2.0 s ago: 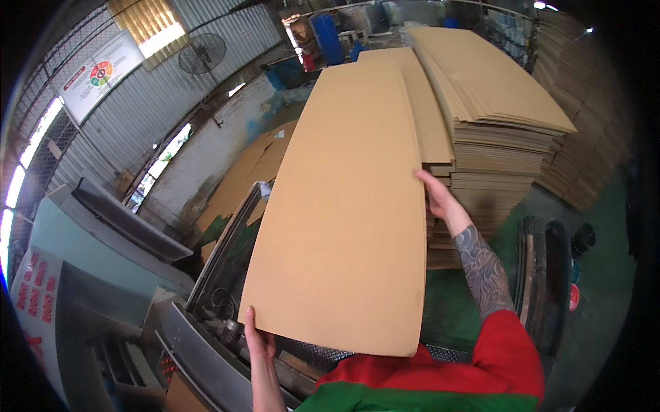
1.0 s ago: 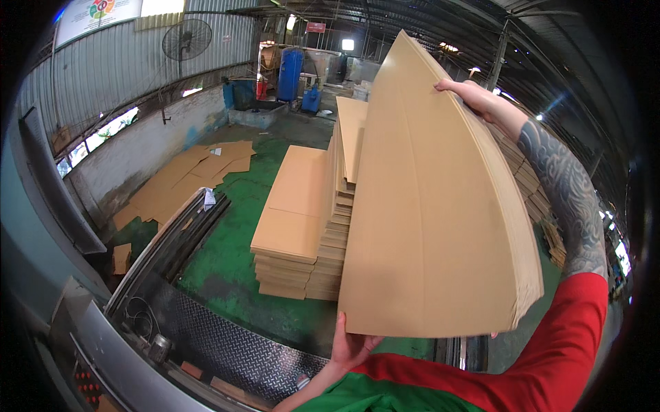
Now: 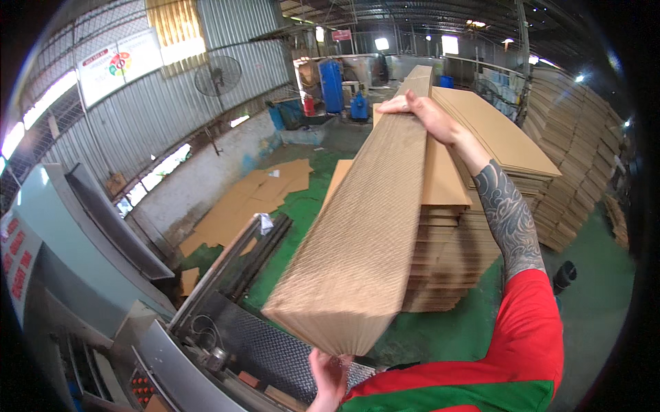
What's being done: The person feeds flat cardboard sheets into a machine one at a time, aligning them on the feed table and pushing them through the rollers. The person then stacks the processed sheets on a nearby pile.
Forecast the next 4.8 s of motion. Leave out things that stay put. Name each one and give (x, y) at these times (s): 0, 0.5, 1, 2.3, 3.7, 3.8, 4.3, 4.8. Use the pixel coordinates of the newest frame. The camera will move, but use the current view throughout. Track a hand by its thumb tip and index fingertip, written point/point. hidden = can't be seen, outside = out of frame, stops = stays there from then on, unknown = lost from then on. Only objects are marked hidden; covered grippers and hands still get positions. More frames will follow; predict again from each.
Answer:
bundle of brown corrugated cardboard sheets: (371, 206) (381, 193) (332, 189) (298, 398) outside outside outside outside
left hand: (313, 346)/(333, 335) (368, 377)/(310, 356) (267, 406)/(224, 362) unknown
right hand: (408, 91)/(382, 112) (427, 110)/(412, 92) (425, 160)/(411, 168) (330, 257)/(303, 267) outside outside outside outside

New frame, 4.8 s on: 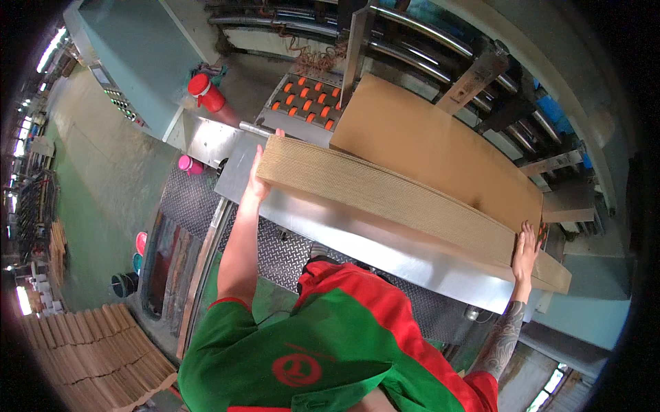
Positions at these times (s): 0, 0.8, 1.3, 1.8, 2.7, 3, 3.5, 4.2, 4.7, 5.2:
bundle of brown corrugated cardboard sheets: (407, 209) (447, 227) (453, 229) (460, 235) (456, 230) (456, 228) (459, 229) (478, 239) (488, 241) (486, 276)
left hand: (257, 144)/(279, 132) (240, 139)/(268, 138) (250, 126)/(257, 102) (380, 187)/(373, 173) (386, 185)/(378, 173) (387, 185)/(377, 173) (406, 211)/(400, 170) (416, 233)/(420, 187) (404, 226)/(407, 179) (386, 267)/(387, 214)
right hand: (521, 234)/(525, 224) (517, 234)/(525, 216) (500, 219)/(506, 203) (485, 239)/(501, 220) (479, 239)/(497, 223) (450, 247)/(475, 210) (450, 245)/(474, 212) (466, 251)/(490, 219) (512, 247)/(520, 239) (502, 281)/(511, 273)

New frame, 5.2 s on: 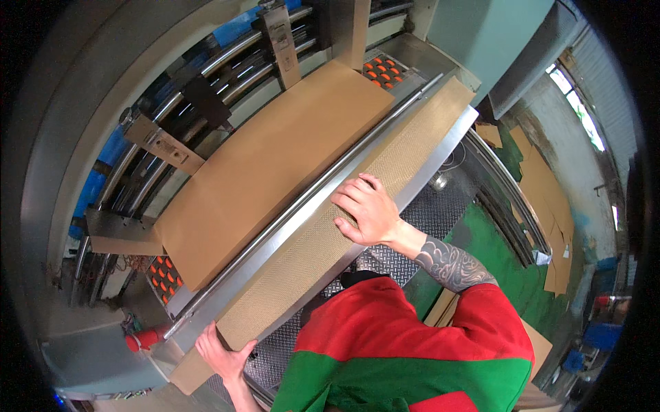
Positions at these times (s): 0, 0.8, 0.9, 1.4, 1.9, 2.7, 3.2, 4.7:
bundle of brown corrugated cardboard sheets: (325, 237) (324, 196) (320, 193) (332, 169) (342, 180) (350, 189) (350, 190) (256, 281)
left hand: (258, 340)/(211, 324) (237, 322)/(196, 302) (235, 324)/(195, 303) (233, 328)/(194, 306) (227, 331)/(188, 312) (231, 333)/(194, 309) (233, 336)/(192, 306) (243, 322)/(204, 300)
right hand: (336, 222)/(336, 201) (450, 66)/(456, 66) (463, 67)/(464, 71) (443, 57)/(429, 62) (458, 72)/(436, 74) (470, 84)/(452, 81) (467, 81)/(448, 80) (400, 77)/(386, 63)

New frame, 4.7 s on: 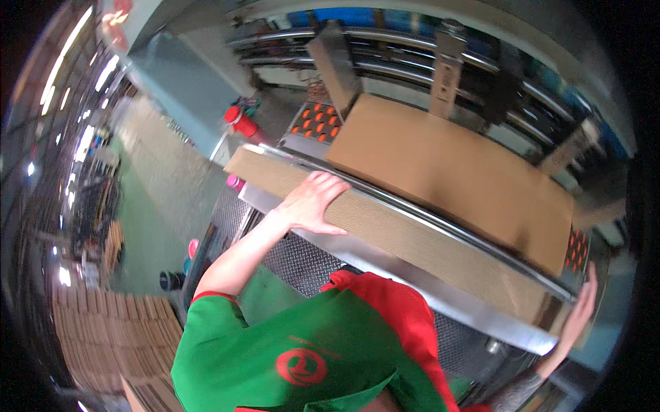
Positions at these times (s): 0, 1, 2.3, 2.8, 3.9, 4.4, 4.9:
bundle of brown corrugated cardboard sheets: (397, 235) (350, 204) (299, 191) (310, 194) hidden (306, 191) (312, 192)
left hand: (343, 232)/(347, 186) (216, 159)/(234, 143) (237, 144)/(259, 132) (231, 142)/(256, 128) (223, 153)/(244, 133) (220, 155)/(244, 137) (228, 160)/(256, 142)
right hand: (587, 286)/(594, 267) (398, 236)/(420, 209) unknown

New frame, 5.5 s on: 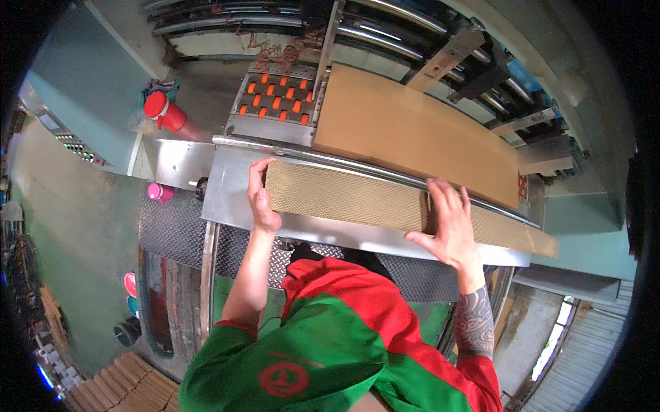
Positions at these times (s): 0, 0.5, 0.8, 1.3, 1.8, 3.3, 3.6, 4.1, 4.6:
bundle of brown corrugated cardboard sheets: (397, 206) (392, 209) (392, 209) (394, 212) (391, 211) (447, 217) (437, 210) (430, 195) (435, 188)
left hand: (262, 190)/(270, 159) (259, 194)/(270, 158) (261, 192)/(269, 152) (263, 193)/(275, 158) (265, 199)/(272, 177) (186, 255)/(174, 208) (198, 231)/(196, 198) (272, 164)/(263, 174) (291, 221)/(295, 226)
right hand: (410, 236)/(437, 184) (401, 237)/(418, 191) (402, 236)/(418, 188) (400, 237)/(418, 189) (401, 239)/(416, 192) (477, 249)/(467, 230) (475, 251)/(465, 236) (478, 236)/(460, 243) (485, 230)/(468, 238)

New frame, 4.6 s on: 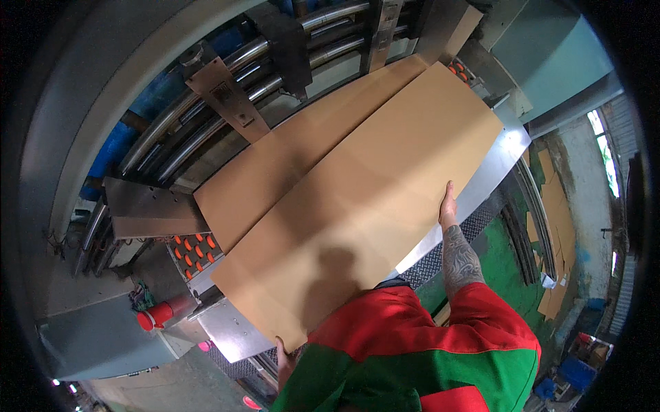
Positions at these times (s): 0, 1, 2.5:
bundle of brown corrugated cardboard sheets: (361, 201) (322, 162) (334, 155)
left hand: (272, 338)/(284, 329) (216, 263)/(226, 263) (227, 266)/(232, 251)
right hand: (450, 181)/(443, 196) (412, 137)/(407, 149) (428, 145)/(411, 142)

